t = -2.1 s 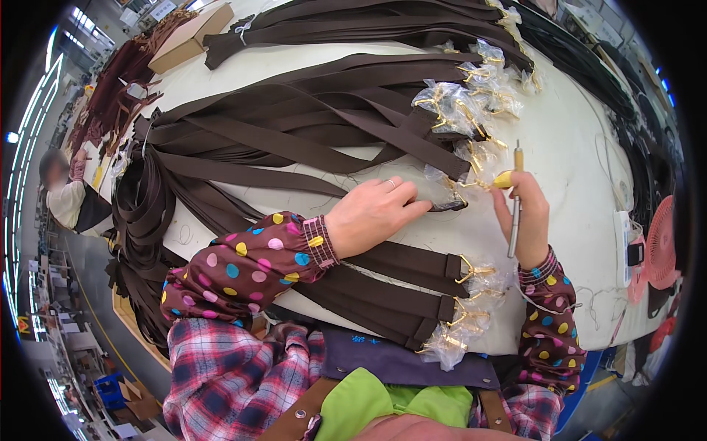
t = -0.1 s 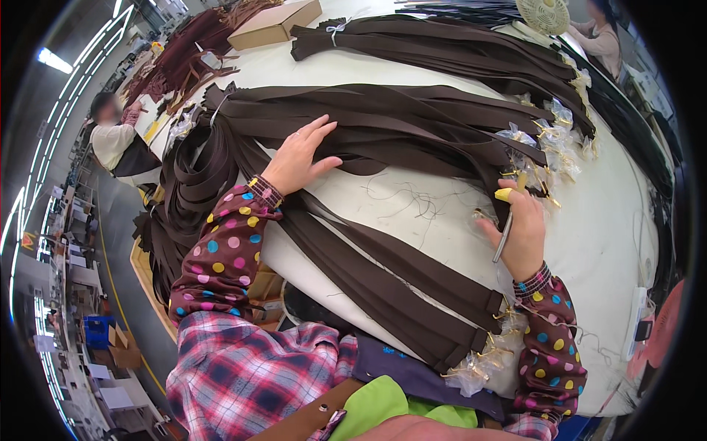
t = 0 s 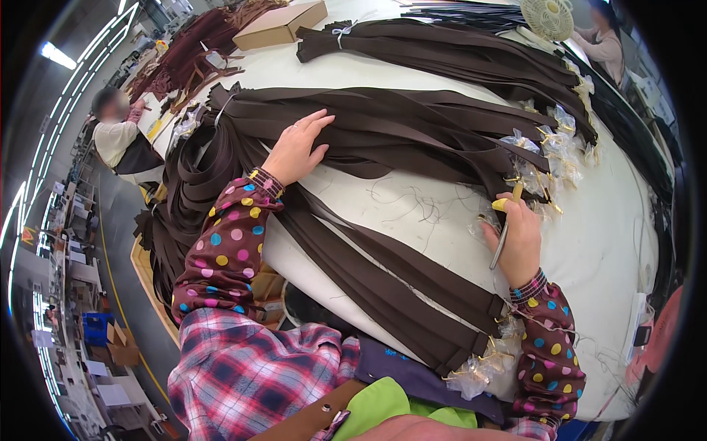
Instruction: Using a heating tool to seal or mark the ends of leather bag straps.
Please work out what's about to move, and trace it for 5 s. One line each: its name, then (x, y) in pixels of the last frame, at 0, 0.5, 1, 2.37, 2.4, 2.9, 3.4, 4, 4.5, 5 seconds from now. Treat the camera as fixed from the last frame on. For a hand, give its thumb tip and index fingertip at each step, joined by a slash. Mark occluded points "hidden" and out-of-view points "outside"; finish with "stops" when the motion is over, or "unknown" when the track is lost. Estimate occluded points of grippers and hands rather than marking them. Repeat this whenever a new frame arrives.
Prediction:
metal heating pen tool: (506, 226) (533, 230) (532, 272) (516, 282) (517, 283) (520, 282) (519, 286) (536, 285) (529, 289) (559, 265)
brown strap with gold clasp: hidden (400, 181) (406, 194) (400, 216) (407, 216) (433, 227) (445, 234) (466, 245) (447, 235) (457, 240)
brown strap with gold clasp: hidden hidden hidden (400, 162) (400, 162) (443, 151) (455, 145) (460, 214) (493, 159) (476, 183)
left hand: (331, 150)/(330, 119) (310, 172)/(301, 164) (331, 163)/(325, 147) (298, 141)/(296, 135) (300, 143)/(298, 135) (480, 197)/(491, 169) (507, 161)/(489, 166) (474, 231)/(484, 209) (521, 183)/(504, 165) (492, 198)/(492, 195)
right hand: (487, 227)/(500, 203) (524, 222)/(526, 206) (521, 263)/(523, 258) (512, 275)/(513, 267) (511, 274)/(512, 266) (505, 271)/(515, 262) (509, 284)/(512, 278) (524, 270)/(530, 267) (510, 281)/(524, 269) (531, 248)/(529, 249)

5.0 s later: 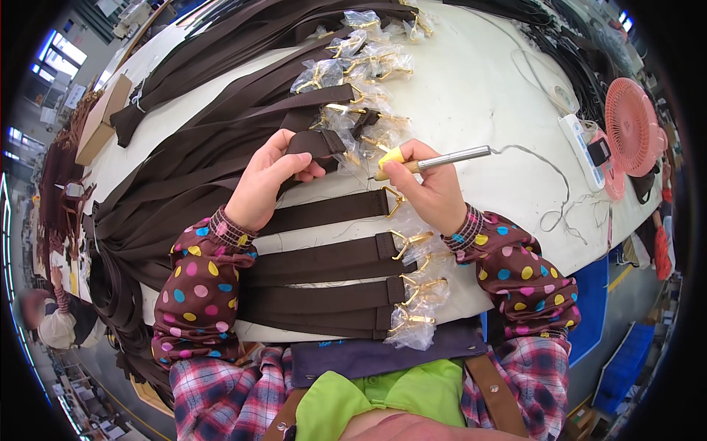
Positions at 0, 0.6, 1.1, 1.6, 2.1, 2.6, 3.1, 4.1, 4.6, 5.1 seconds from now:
metal heating pen tool: (433, 162) (418, 166) (414, 165) (427, 159) (427, 161) (418, 157) (443, 174) (410, 152) (412, 152) (425, 195)
brown strap with gold clasp: (304, 144) (302, 144) (304, 143) (299, 142) (275, 132) (276, 133) (289, 195) (306, 217) (304, 216) (274, 84)
left hand: (307, 155)/(310, 150) (307, 153)/(310, 149) (306, 152)/(310, 148) (300, 150)/(308, 146) (273, 130)/(290, 119) (270, 132)/(289, 120) (306, 218)/(310, 193) (324, 241)/(345, 199) (319, 239)/(340, 196) (285, 96)/(280, 61)
right hand: (385, 169)/(387, 170) (371, 170)/(380, 167) (371, 169)/(379, 166) (381, 159)/(389, 157) (381, 159)/(388, 160) (375, 158)/(384, 158) (398, 170)/(405, 169) (364, 158)/(373, 157) (368, 160)/(376, 159) (399, 193)/(402, 172)

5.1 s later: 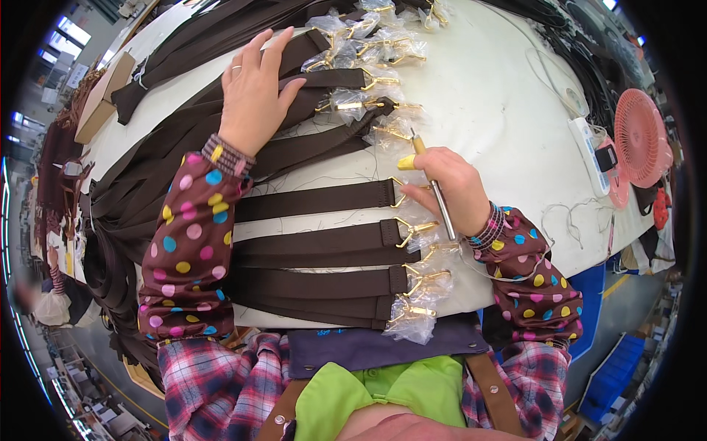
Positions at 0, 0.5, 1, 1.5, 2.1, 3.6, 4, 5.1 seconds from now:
metal heating pen tool: (435, 185) (436, 187) (471, 185) (490, 172) (493, 173) (468, 187) (448, 183) (447, 181)
brown strap with gold clasp: (298, 202) (339, 194) (226, 224) (226, 224) (226, 224) (366, 213) stops
bunch of brown straps with wrapped clasps: (304, 273) (304, 273) (319, 275) (281, 287) (85, 250) hidden hidden hidden
left hand: (295, 74)/(293, 38) (339, 220)/(338, 192) (315, 299)/(348, 238) (292, 282)/(312, 243) (43, 251)/(29, 253) (372, 226)/(370, 213) (372, 227)/(369, 215) (373, 224)/(368, 209)
right hand: (408, 181)/(413, 160) (418, 177)/(416, 164) (446, 173)/(452, 162) (469, 149)/(472, 141) (472, 152)/(472, 145) (428, 181)/(415, 173) (396, 199)/(412, 188) (397, 195)/(411, 185)

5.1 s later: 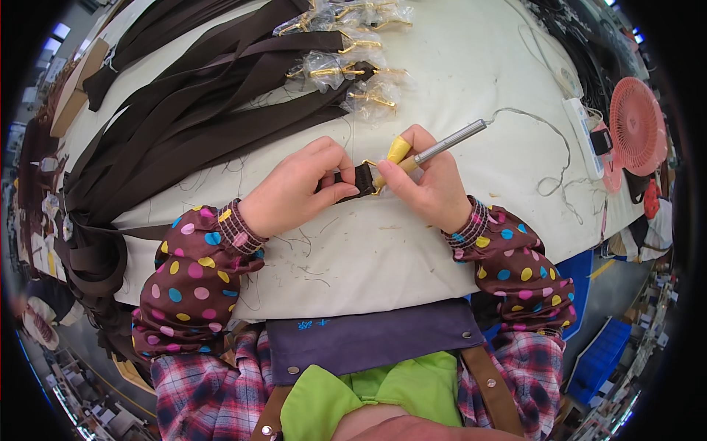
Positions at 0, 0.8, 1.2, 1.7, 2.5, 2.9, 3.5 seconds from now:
brown strap with gold clasp: (337, 183) (340, 183) (340, 182) (342, 181) (333, 186) (334, 185) (326, 203)
right hand: (377, 167)/(393, 156) (373, 171)/(392, 161) (370, 174)/(390, 164) (370, 173)/(390, 162) (367, 177)/(388, 166) stops

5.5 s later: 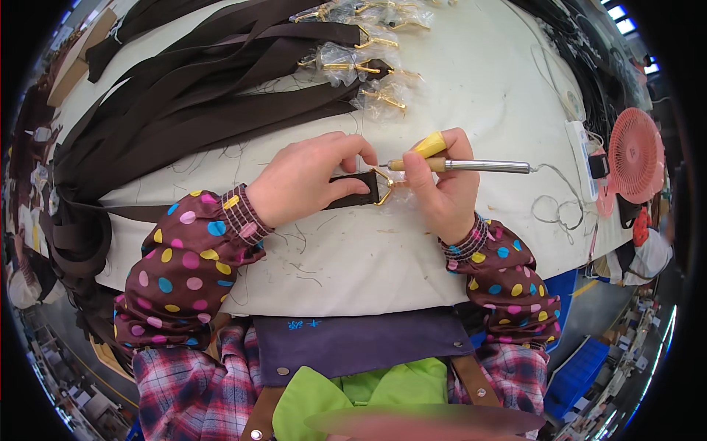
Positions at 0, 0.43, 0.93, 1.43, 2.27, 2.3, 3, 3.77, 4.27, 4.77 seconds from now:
metal heating pen tool: (460, 165) (443, 162) (436, 162) (437, 164) (431, 161) (431, 162) (466, 170) (444, 164) (437, 164) (433, 163)
brown strap with gold clasp: (337, 197) (336, 197) (336, 197) (330, 197) (331, 197) (331, 197) (308, 180) (334, 183) stops
left hand: (358, 187)/(363, 162) (356, 164)/(349, 158) (354, 163)/(346, 159) (357, 151)/(350, 148) (361, 159)/(355, 160) (361, 159)/(355, 160) (341, 184)/(337, 171) (350, 192)/(352, 180) (347, 187)/(347, 180) (347, 185)/(347, 179)
right hand: (402, 155)/(422, 150) (384, 160)/(404, 157) (377, 163)/(397, 160) (377, 162)/(397, 160) (372, 165)/(392, 161) (372, 165)/(392, 161) (408, 159)/(428, 154) (383, 166)/(401, 164) (378, 169)/(397, 165) (377, 169)/(396, 164)

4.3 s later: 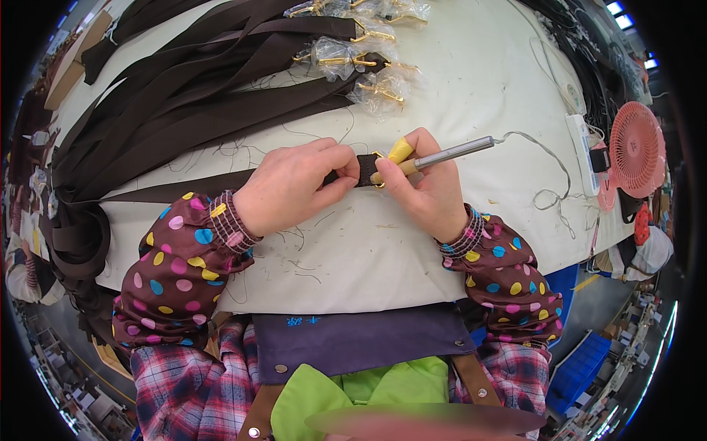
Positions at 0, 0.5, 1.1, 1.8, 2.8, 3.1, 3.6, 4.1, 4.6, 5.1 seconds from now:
metal heating pen tool: (435, 159) (432, 158) (443, 154) (436, 154) (432, 146) (430, 147) (441, 145) (436, 143) (444, 145) (445, 148)
brown strap with gold clasp: (329, 178) (328, 177) (334, 183) (328, 184) (325, 182) (323, 182) (327, 182) (327, 182) (328, 183) (281, 208)
left hand: (344, 183)/(344, 176) (344, 181)/(344, 175) (353, 179)/(359, 165) (358, 175)/(359, 162) (360, 150)/(354, 148) (360, 151)/(355, 148) (358, 152)/(356, 145) (357, 152)/(354, 144) (354, 158)/(351, 146) (318, 110)/(320, 83)
right hand: (375, 164)/(395, 159) (374, 164)/(393, 159) (384, 158)/(401, 157) (380, 160)/(399, 158) (373, 149)/(397, 146) (372, 149)/(397, 146) (383, 143)/(403, 143) (380, 142)/(401, 144) (386, 141)/(405, 141) (406, 120)/(418, 104)

